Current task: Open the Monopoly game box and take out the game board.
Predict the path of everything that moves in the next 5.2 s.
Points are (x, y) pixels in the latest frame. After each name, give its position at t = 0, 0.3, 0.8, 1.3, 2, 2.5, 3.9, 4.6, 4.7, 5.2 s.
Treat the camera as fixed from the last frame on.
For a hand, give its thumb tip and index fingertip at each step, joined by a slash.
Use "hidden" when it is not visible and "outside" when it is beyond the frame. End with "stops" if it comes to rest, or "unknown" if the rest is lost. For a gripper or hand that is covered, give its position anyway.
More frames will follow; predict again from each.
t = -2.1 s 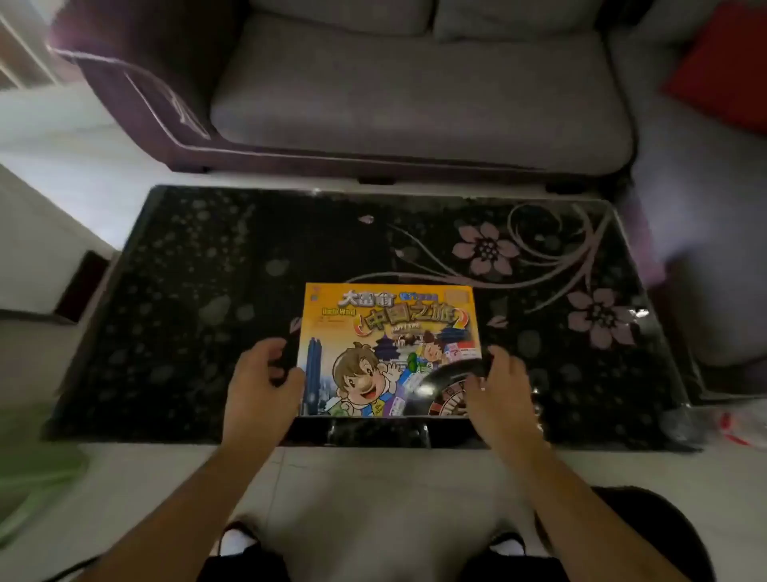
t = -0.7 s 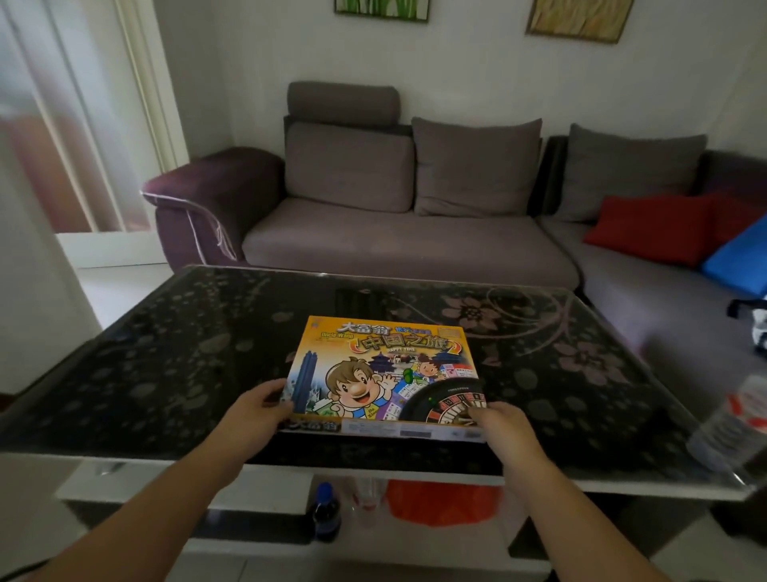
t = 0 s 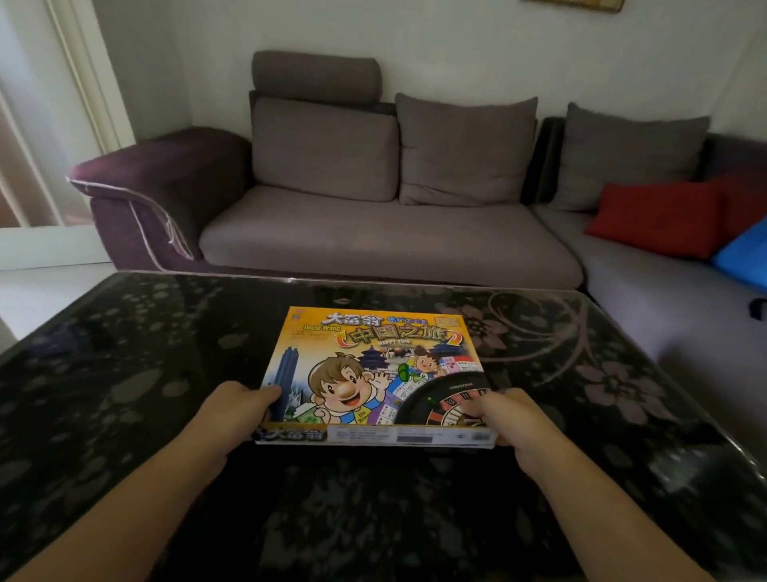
yellow illustrated game box lid: (378, 366) (376, 354) (374, 316) (387, 293) (120, 339) (92, 352) stops
white game box base: (376, 445) (376, 445) (376, 445) (376, 445) (376, 445) (376, 445) (578, 360) (602, 368) stops
beige printed instruction sheet: hidden hidden hidden hidden (344, 338) (344, 338) (344, 338) (344, 338) (344, 338) (599, 337)
left hand: (281, 389)/(272, 414) (283, 374)/(272, 394) (271, 344)/(277, 347) (248, 333)/(259, 311) outside (191, 402)/(196, 380) (542, 423)/(550, 410) (542, 416)/(547, 409) (553, 420)/(556, 410) (525, 412)/(538, 403)
right hand: (456, 411)/(474, 408) (461, 390)/(474, 388) (471, 360)/(467, 365) (496, 349)/(481, 331) (133, 419)/(106, 404) (390, 374)/(379, 348) (569, 415)/(608, 370) (691, 435)/(709, 419) (650, 398)/(681, 372) (605, 360)/(602, 353)

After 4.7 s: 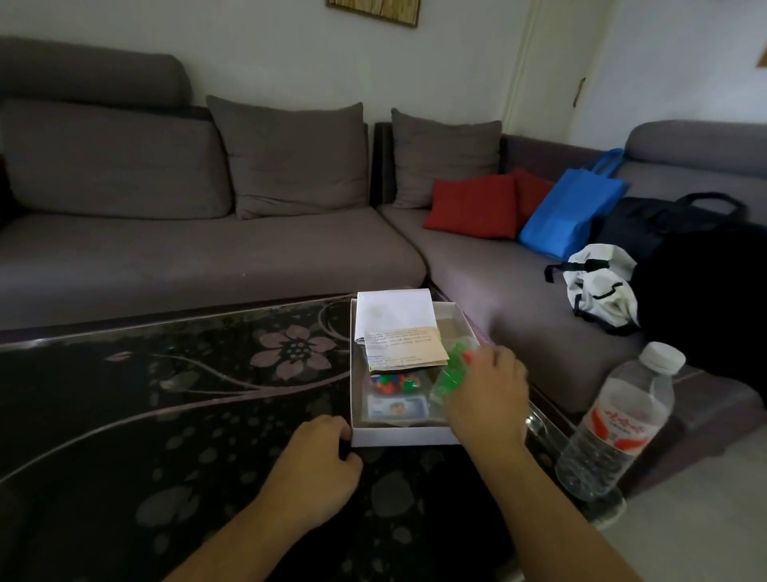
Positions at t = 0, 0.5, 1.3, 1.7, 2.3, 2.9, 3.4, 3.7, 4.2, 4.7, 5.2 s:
foldable colorful paper game board: (395, 313) (395, 313) (388, 314) (379, 301) outside outside outside outside outside outside outside
beige printed instruction sheet: (405, 348) (389, 345) (410, 402) stops
left hand: (359, 450)/(362, 436) (324, 453)/(338, 437) (268, 490)/(286, 479) (255, 474)/(274, 465) outside outside outside outside outside outside outside
right hand: (451, 393)/(472, 359) (411, 362)/(410, 354) (412, 316)/(436, 322) (410, 300)/(412, 306) outside outside outside outside outside/(154, 573) outside/(148, 576) outside

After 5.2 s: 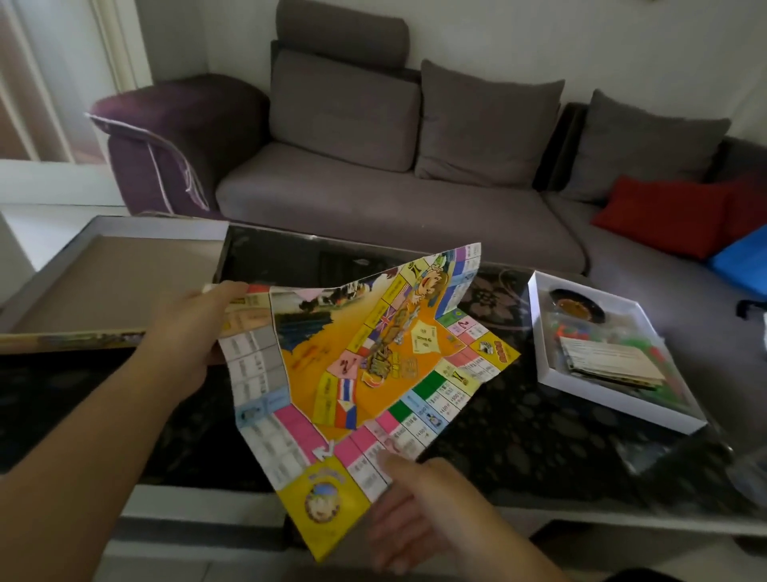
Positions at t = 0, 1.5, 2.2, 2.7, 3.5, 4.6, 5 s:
foldable colorful paper game board: (354, 366) (454, 356) (445, 335) (448, 347) (447, 338) (375, 346) (368, 335)
left hand: (251, 283)/(249, 298) (279, 374)/(297, 359) (416, 438)/(429, 394) (396, 401)/(399, 376) (380, 392)/(388, 375) (339, 358)/(336, 327) (365, 365)/(357, 332)
right hand: (372, 451)/(370, 512) (564, 300)/(546, 302) (570, 367)/(572, 380) (590, 350)/(583, 361) (512, 397)/(521, 390) (462, 333)/(477, 304) (411, 368)/(422, 334)

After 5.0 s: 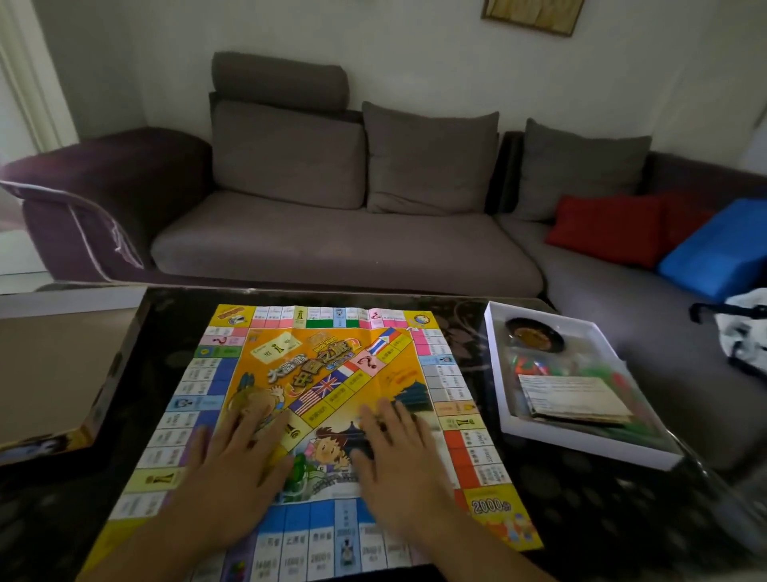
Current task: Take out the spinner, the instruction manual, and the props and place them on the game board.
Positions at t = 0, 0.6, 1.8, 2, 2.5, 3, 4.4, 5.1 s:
black roulette spinner: (535, 336) (535, 336) (531, 336) (531, 336) (535, 334) (550, 319) (467, 346) (452, 346)
beige printed instruction sheet: (574, 397) (574, 397) (574, 397) (574, 397) (574, 397) (574, 397) (563, 390) (350, 371)
left hand: (288, 456)/(290, 404) (304, 410)/(293, 386) (535, 351)/(527, 346) (536, 350)/(529, 346) (539, 344)/(532, 336) (512, 317)/(512, 309) (439, 343)/(441, 355) (282, 362)/(289, 351)
right hand: (352, 443)/(366, 397) (429, 370)/(430, 356) (549, 328)/(562, 322) (555, 328)/(565, 320) (557, 326)/(562, 320) (586, 305)/(579, 302) (554, 431)/(546, 361) (399, 363)/(386, 370)

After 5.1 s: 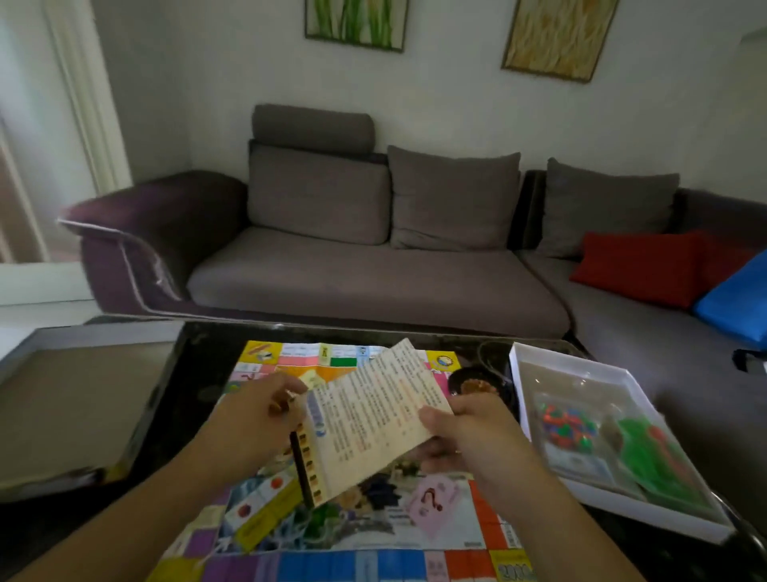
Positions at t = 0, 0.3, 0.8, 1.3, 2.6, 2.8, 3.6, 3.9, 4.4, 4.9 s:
beige printed instruction sheet: (372, 420) (351, 423) (333, 489) (332, 429) (299, 502) (304, 502) (313, 522) (325, 477) (317, 460) (312, 457)
left hand: (305, 406)/(312, 395) (361, 457)/(360, 385) (336, 422)/(357, 435) (255, 374)/(270, 397) (317, 426)/(325, 454) (325, 433)/(321, 467) (325, 457)/(324, 456) (285, 425)/(298, 410) (303, 435)/(306, 403) (300, 358)/(340, 385)
right hand: (420, 413)/(407, 419) (356, 418)/(348, 425) (337, 413)/(344, 426) (424, 393)/(431, 389) (270, 475)/(297, 494) (283, 489)/(301, 498) (318, 472)/(321, 496) (347, 426)/(349, 441) (320, 428)/(319, 440) (297, 453)/(296, 384)

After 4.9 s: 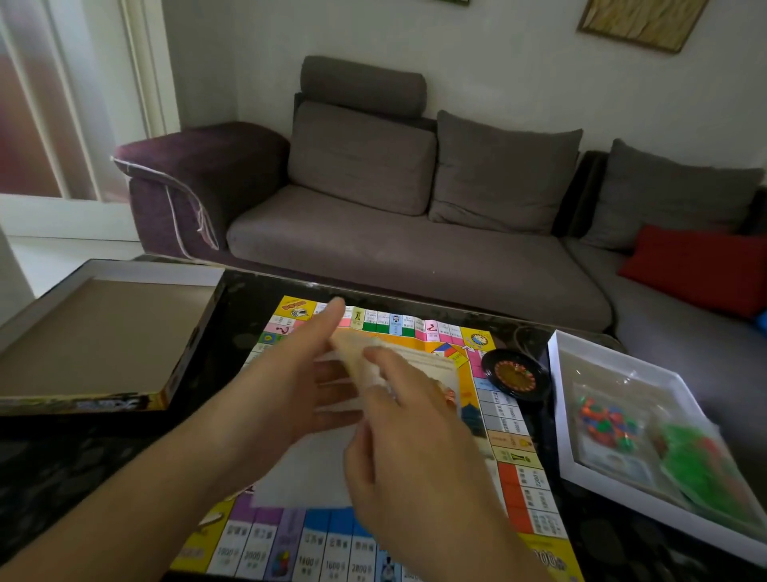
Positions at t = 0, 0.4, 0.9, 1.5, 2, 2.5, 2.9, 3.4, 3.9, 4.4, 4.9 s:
beige printed instruction sheet: (360, 414) (345, 369) (301, 447) (138, 391) (32, 373) hidden hidden hidden hidden hidden hidden
clear bag of green and red houses: (703, 468) (703, 468) (703, 468) (703, 468) (703, 468) (703, 468) (701, 453) (684, 407) (537, 462) (488, 369) (458, 361)
left hand: (358, 312)/(391, 347) (322, 322)/(335, 338) (237, 404)/(236, 418) (64, 336)/(37, 310) (200, 359)/(201, 341) (365, 450)/(375, 437) (519, 498)/(511, 452) (548, 453)/(542, 435) (547, 440)/(533, 428) (483, 379)/(483, 368) (509, 398)/(515, 382)
right hand: (344, 408)/(347, 339) (285, 496)/(293, 414) (418, 428)/(434, 420) (260, 391)/(249, 371) (231, 383)/(217, 376) (551, 456)/(537, 450) (672, 438)/(709, 456) (662, 430)/(697, 401) (555, 421)/(548, 450) (532, 432)/(541, 418) (619, 438)/(623, 423)

